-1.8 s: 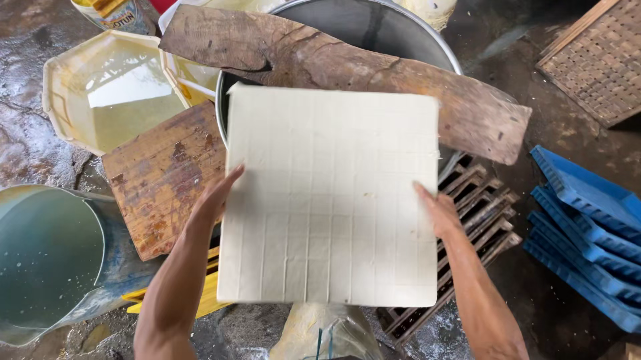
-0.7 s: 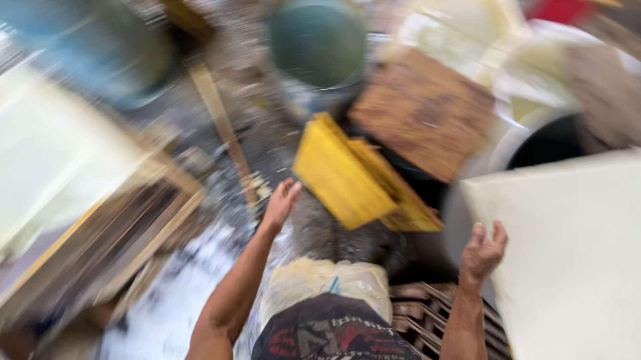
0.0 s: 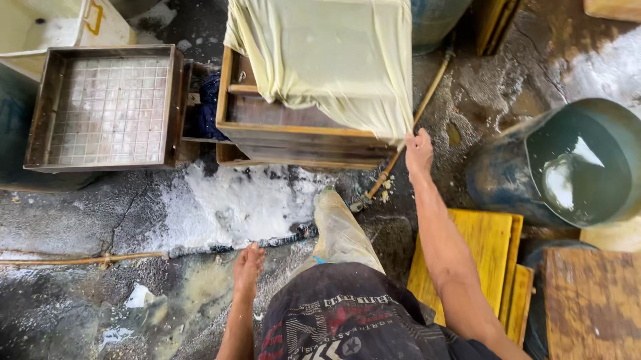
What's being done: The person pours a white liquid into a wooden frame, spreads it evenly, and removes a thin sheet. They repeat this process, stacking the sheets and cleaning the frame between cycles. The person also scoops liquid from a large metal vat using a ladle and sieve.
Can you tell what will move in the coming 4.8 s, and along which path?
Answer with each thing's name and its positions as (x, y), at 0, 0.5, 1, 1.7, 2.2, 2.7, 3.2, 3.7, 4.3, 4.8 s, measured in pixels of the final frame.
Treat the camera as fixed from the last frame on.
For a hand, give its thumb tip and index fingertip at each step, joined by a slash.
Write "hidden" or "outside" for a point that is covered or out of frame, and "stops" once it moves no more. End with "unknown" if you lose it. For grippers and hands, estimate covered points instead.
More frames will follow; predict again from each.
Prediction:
pale yellow cheesecloth: (325, 55) (323, 62) outside (278, 7) outside outside (37, 52) (127, 90) stops
left hand: (253, 244)/(255, 242) (226, 132)/(222, 127) outside outside outside outside outside (197, 68)/(193, 53) (354, 90)/(353, 69) (344, 99)/(339, 75)
right hand: (409, 132)/(422, 127) (449, 37)/(453, 35) outside outside outside outside (202, 2)/outside (323, 108)/(330, 102) (427, 104)/(427, 103) (372, 114)/(378, 111)

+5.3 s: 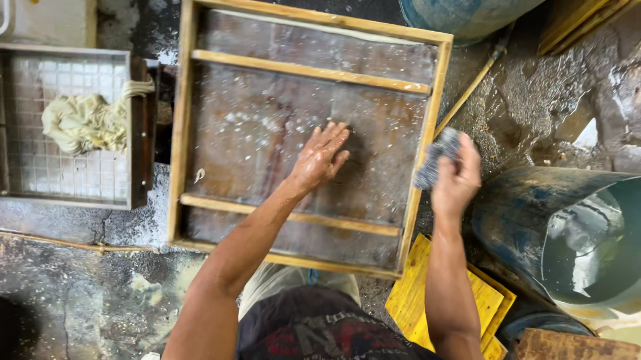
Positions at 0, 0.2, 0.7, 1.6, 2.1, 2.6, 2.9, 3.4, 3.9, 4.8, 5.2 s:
gray scouring pad: (438, 158) (386, 118) (225, 71) (315, 118) (237, 184) (220, 71) (273, 69) (355, 139) (294, 189) (342, 194) (262, 186)
left hand: (343, 157)/(343, 132) (251, 167)/(240, 146) (228, 180)/(223, 159) (214, 178)/(190, 155) (210, 174)/(184, 155) (215, 170)/(184, 153) (210, 171)/(185, 153) (212, 170)/(184, 152) (208, 170)/(182, 152) (196, 170)/(183, 157) (199, 170)/(184, 157)
right hand: (445, 158)/(459, 135) (385, 129)/(394, 111) (223, 80)/(225, 64) (296, 135)/(294, 131) (234, 150)/(224, 151) (212, 108)/(210, 106) (270, 83)/(261, 66) (364, 144)/(364, 140) (295, 162)/(299, 162) (339, 209)/(331, 199) (266, 190)/(257, 190)

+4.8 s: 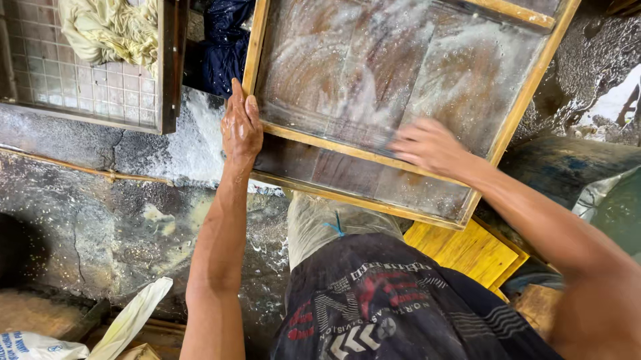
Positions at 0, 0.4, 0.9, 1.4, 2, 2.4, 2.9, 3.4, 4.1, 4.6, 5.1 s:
gray scouring pad: (403, 143) (319, 124) (497, 75) (480, 69) (468, 128) (479, 131) (357, 103) outside outside outside outside
left hand: (249, 97)/(232, 79) (250, 98)/(232, 80) (252, 95)/(233, 73) (263, 97)/(254, 77) (265, 98)/(257, 81) (265, 99)/(257, 79) (262, 100)/(252, 75) (260, 104)/(252, 81) (258, 111)/(251, 85) stops
right hand: (397, 159)/(389, 147) (324, 129)/(314, 128) (498, 78)/(492, 68) (467, 93)/(463, 86) (468, 122)/(465, 121) (488, 117)/(486, 118) (355, 108)/(355, 98) outside outside outside outside

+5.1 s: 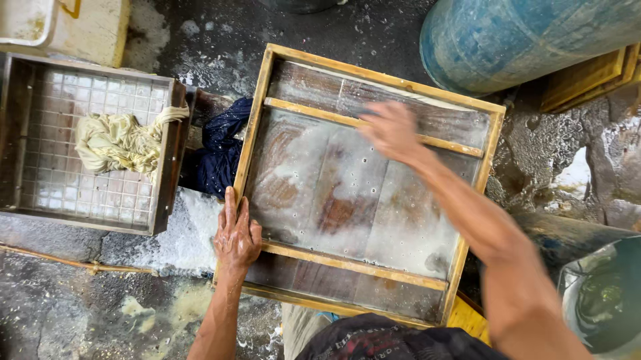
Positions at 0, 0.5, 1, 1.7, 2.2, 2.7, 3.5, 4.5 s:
gray scouring pad: (373, 114) (456, 113) (370, 112) (411, 123) (383, 128) (449, 144) (353, 113) (255, 126)
right hand: (359, 127)/(357, 117) (437, 121)/(447, 112) (355, 110)/(370, 122) (390, 120)/(397, 122) (379, 133)/(371, 134) (439, 148)/(436, 148) (351, 122)/(347, 123) (263, 126)/(266, 124)

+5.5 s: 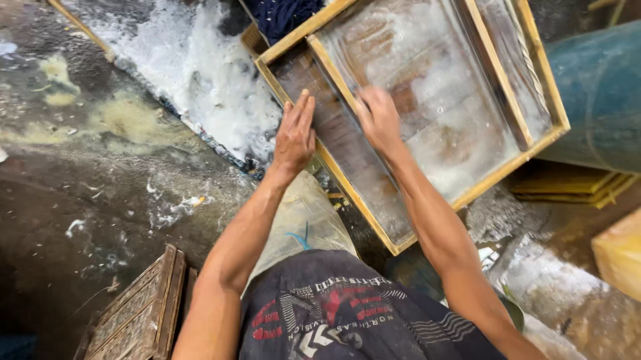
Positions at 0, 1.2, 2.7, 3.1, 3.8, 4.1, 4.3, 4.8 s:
gray scouring pad: (365, 102) (405, 194) (339, 108) (389, 202) (384, 200) (376, 184) (382, 189) (402, 206)
left hand: (308, 129)/(309, 98) (315, 168)/(305, 141) (257, 192)/(243, 168) (262, 191)/(253, 165) (313, 155)/(328, 135) (344, 152)/(365, 128) (351, 137)/(365, 119) (314, 140)/(326, 125)
right hand: (356, 101)/(358, 92) (391, 178)/(388, 174) (330, 102)/(312, 102) (390, 208)/(377, 198) (378, 207)/(373, 193) (375, 189)/(371, 188) (390, 196)/(390, 185) (410, 198)/(412, 196)

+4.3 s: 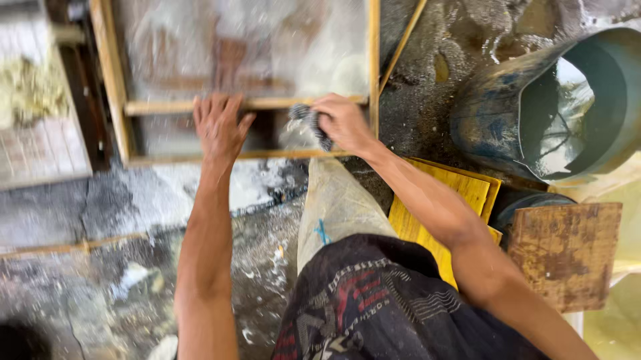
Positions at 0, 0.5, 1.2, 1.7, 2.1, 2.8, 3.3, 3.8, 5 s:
wooden press lid with two crossbars: (245, 55) (245, 55) (245, 55) (245, 55) (245, 55) (245, 55) (245, 55) (240, 18) (231, 51)
gray scouring pad: (312, 122) (376, 99) hidden hidden hidden hidden hidden hidden hidden
left hand: (255, 117)/(242, 96) (240, 151)/(230, 135) (212, 137)/(201, 120) (216, 121)/(201, 112) (211, 119)/(197, 110) (204, 119)/(189, 106) (204, 118)/(189, 107) (203, 116)/(187, 105) (116, 100)/(126, 106)
right hand: (326, 117)/(313, 111) (374, 87)/(374, 82) (337, 107)/(345, 85) (322, 117)/(332, 107) (322, 116)/(331, 105) (321, 114)/(332, 103) (321, 115)/(330, 104) (322, 113)/(331, 103) (314, 112)/(328, 94)

